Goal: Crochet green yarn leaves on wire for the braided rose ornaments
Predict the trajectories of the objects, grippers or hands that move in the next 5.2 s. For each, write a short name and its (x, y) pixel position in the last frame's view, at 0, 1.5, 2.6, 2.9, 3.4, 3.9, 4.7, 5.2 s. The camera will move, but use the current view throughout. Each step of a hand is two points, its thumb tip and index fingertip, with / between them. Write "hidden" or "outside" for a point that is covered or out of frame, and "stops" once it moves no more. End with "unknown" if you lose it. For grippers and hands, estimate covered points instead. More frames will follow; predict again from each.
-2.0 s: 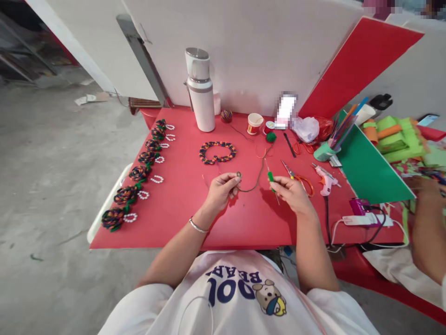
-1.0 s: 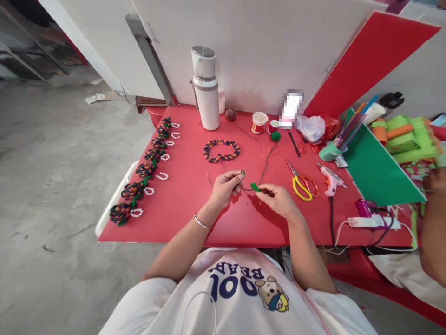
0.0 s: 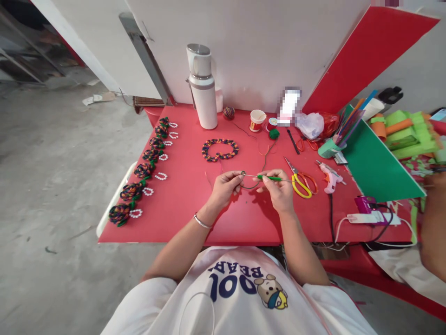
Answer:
green-handled crochet hook: (269, 178) (266, 187) (279, 168) (279, 166) (289, 178) (295, 175) (292, 175) (291, 177)
green yarn crochet piece: (243, 175) (244, 177) (270, 165) (269, 163) (272, 177) (273, 161) (278, 154) (276, 158)
left hand: (246, 176)/(244, 175) (238, 171)/(236, 173) (273, 162)/(268, 168) (275, 164)/(263, 169) (272, 182)/(266, 184) (261, 163)/(263, 153) (283, 156)/(282, 151) (285, 164)/(281, 151)
right hand: (264, 176)/(268, 176) (262, 181)/(256, 180) (277, 169)/(273, 157) (282, 160)/(268, 159) (296, 170)/(278, 170) (297, 167)/(281, 164) (290, 170)/(284, 158) (287, 172)/(281, 159)

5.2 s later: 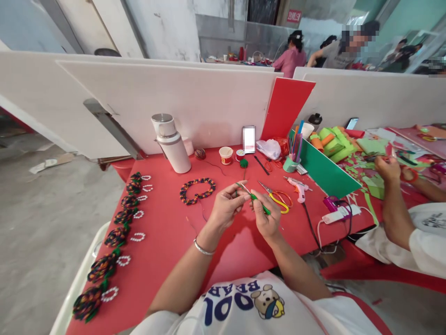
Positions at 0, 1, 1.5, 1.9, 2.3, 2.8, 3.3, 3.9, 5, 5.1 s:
green-handled crochet hook: (260, 204) (253, 212) (265, 209) (268, 213) (272, 214) (262, 213) (262, 214) (273, 209) stops
green yarn crochet piece: (245, 191) (242, 193) (242, 203) (240, 205) (239, 208) (243, 201) (241, 206) (240, 210) stops
left hand: (251, 195)/(247, 182) (246, 195)/(242, 185) (245, 203)/(244, 192) (242, 206)/(243, 195) (240, 211)/(243, 200) (246, 202)/(242, 185) (243, 207)/(245, 193) (241, 213)/(247, 200) (240, 217)/(247, 205) (239, 216)/(247, 204)
right hand: (256, 200)/(249, 190) (247, 207)/(242, 199) (253, 210)/(248, 205) (256, 213)/(249, 209) (260, 215)/(254, 213) (252, 207)/(245, 203) (251, 211)/(246, 207) (262, 211)/(256, 210) (263, 213)/(258, 212) (267, 210)/(261, 210)

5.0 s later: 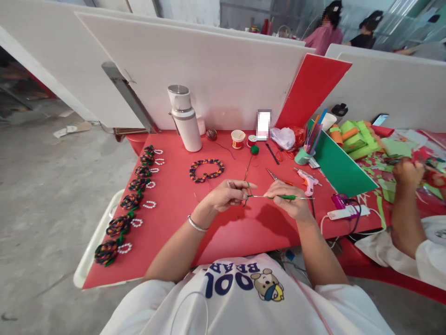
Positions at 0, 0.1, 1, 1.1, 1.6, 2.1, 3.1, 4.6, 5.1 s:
green-handled crochet hook: (284, 196) (283, 195) (267, 207) (268, 207) (283, 197) (268, 202) (289, 198) (281, 199) (278, 200)
green yarn crochet piece: (247, 196) (247, 196) (254, 185) (256, 185) (248, 192) (256, 185) (247, 193) stops
left hand: (247, 200)/(256, 189) (247, 199)/(255, 188) (259, 185)/(255, 173) (260, 187)/(259, 176) (253, 195)/(255, 186) (261, 187)/(256, 171) (249, 197)/(256, 185) (256, 194)/(253, 192) (256, 195)/(253, 196)
right hand: (272, 199)/(267, 197) (275, 196)/(269, 196) (258, 198)/(255, 191) (260, 197)/(257, 191) (270, 198)/(265, 196) (257, 195)/(255, 190) (276, 195)/(271, 194) (267, 196)/(262, 194) (265, 196)/(259, 195)

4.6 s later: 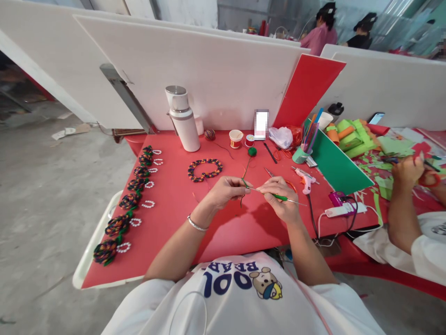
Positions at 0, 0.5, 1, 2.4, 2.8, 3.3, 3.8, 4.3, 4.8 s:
green-handled crochet hook: (277, 196) (275, 197) (274, 197) (278, 195) (278, 195) (278, 195) (277, 195) (270, 197) (269, 194)
left hand: (253, 192)/(250, 190) (253, 193)/(250, 194) (256, 194)/(255, 188) (255, 184)/(250, 187) (253, 183)/(250, 186) (253, 183)/(250, 186) (253, 183)/(251, 186) (258, 186)/(254, 173) (256, 192)/(257, 182)

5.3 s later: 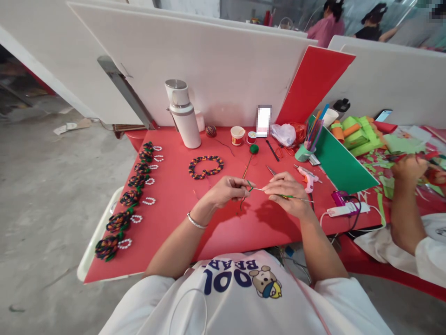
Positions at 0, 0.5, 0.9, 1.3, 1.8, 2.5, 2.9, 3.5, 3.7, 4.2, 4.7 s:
green-handled crochet hook: (282, 195) (279, 197) (271, 198) (269, 200) (266, 199) (279, 201) (284, 194) (275, 197) (282, 197) (269, 197) (277, 196)
left hand: (252, 194)/(255, 188) (256, 197)/(262, 187) (259, 192)/(261, 180) (260, 185)/(257, 175) (260, 185)/(253, 169) (252, 189)/(253, 180) (255, 192)/(257, 182) (253, 190)/(256, 178) (251, 191)/(255, 182) (258, 187)/(257, 171) (250, 192)/(255, 181)
right hand: (267, 197)/(263, 194) (263, 197)/(259, 194) (259, 193)/(255, 190) (260, 193)/(256, 189) (257, 192)/(255, 187) (263, 198)/(258, 195) (270, 192)/(264, 192) (260, 194)/(256, 189) (265, 196)/(261, 193) (260, 191)/(256, 187) (261, 195)/(257, 191)

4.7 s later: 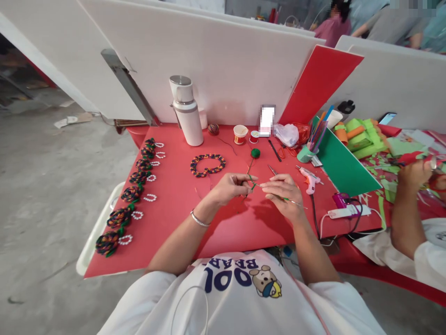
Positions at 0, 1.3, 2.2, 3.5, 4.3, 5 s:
left hand: (253, 192)/(258, 181) (250, 191)/(257, 181) (260, 186)/(261, 174) (260, 183)/(257, 174) (257, 190)/(257, 180) (263, 193)/(264, 183)
right hand: (264, 195)/(260, 191) (267, 194)/(263, 190) (268, 189)/(263, 187) (265, 190)/(260, 186) (266, 197)/(262, 189) (275, 189)/(265, 187)

